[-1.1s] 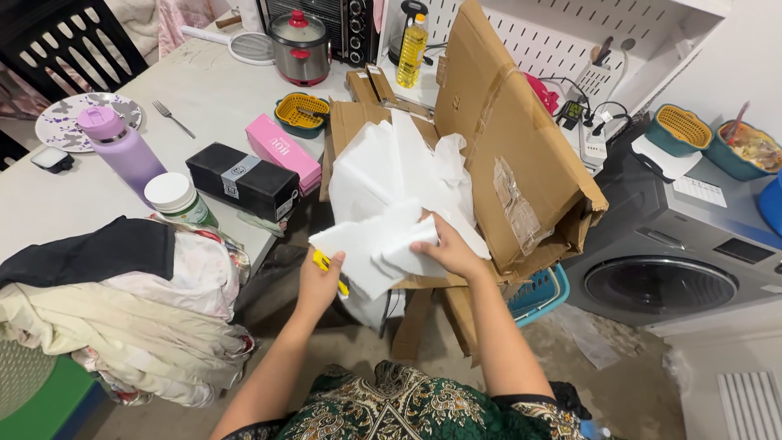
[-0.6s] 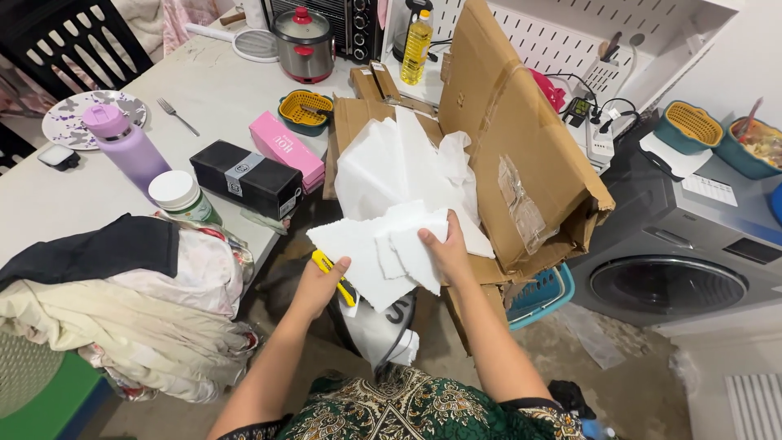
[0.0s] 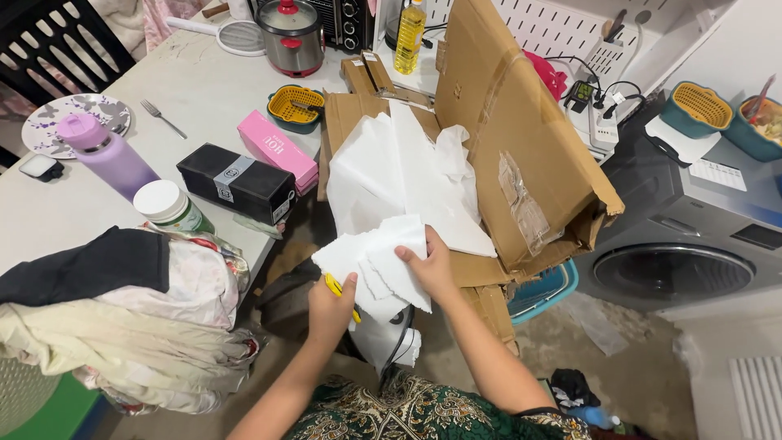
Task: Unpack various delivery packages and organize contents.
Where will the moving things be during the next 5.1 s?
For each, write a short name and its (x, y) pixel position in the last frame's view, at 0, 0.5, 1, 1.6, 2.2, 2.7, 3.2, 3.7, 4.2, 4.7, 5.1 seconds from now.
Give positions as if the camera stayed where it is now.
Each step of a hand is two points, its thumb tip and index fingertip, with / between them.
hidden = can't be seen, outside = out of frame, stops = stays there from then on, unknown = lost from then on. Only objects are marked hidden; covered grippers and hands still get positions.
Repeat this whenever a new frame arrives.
yellow utility knife: (338, 293) (339, 284) (358, 283) (367, 286) (308, 295) (275, 308) (313, 359) (312, 347) (249, 342) (228, 333) (217, 358)
bunch of white foam pieces: (376, 263) (368, 252) (371, 255) (388, 243) (397, 243) (380, 311) (340, 347) (322, 366) (265, 376) stops
black and grey plastic bag with lettering: (354, 330) (347, 321) (337, 314) (341, 306) (349, 326) (319, 333) (274, 348) (274, 353) (322, 372) (313, 361) (309, 356)
left hand: (355, 278)/(349, 273) (353, 266)/(346, 263) (367, 264)/(369, 264) (379, 275)/(376, 273) (315, 283)/(311, 255) (288, 294)/(281, 250) (328, 346)/(315, 282) (323, 335)/(297, 266) (270, 328)/(245, 259) (243, 320)/(230, 259) (240, 349)/(250, 300)
right hand: (397, 249)/(404, 231) (396, 240)/(416, 220) (377, 248)/(400, 229) (380, 275)/(418, 204) (416, 232)/(442, 199) (418, 298)/(434, 270) (349, 317)/(390, 301) (325, 341)/(364, 326) (336, 329)/(345, 325) (363, 352)/(357, 343) (377, 318)/(389, 320)

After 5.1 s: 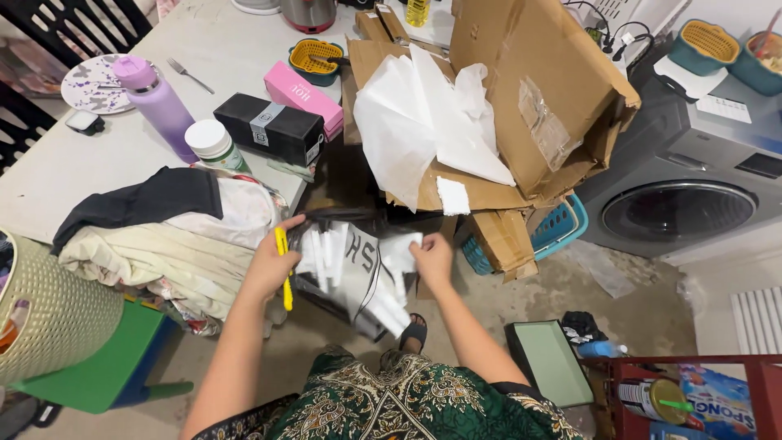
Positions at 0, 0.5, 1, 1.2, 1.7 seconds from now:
yellow utility knife: (283, 265) (318, 265) (331, 253) (330, 248) (323, 255)
black and grey plastic bag with lettering: (357, 271) (374, 267) (376, 263) (367, 264) (362, 241)
small white foam fragment: (453, 196) (453, 196) (453, 196) (457, 191) (377, 237)
left hand: (302, 258)/(306, 218) (324, 253)/(324, 221) (347, 240)/(348, 237) (339, 228)/(338, 225) (337, 232)/(334, 228)
right hand: (412, 244)/(422, 246) (416, 239)/(429, 235) (440, 228)/(443, 221) (449, 218)/(460, 189) (382, 241)/(390, 231)

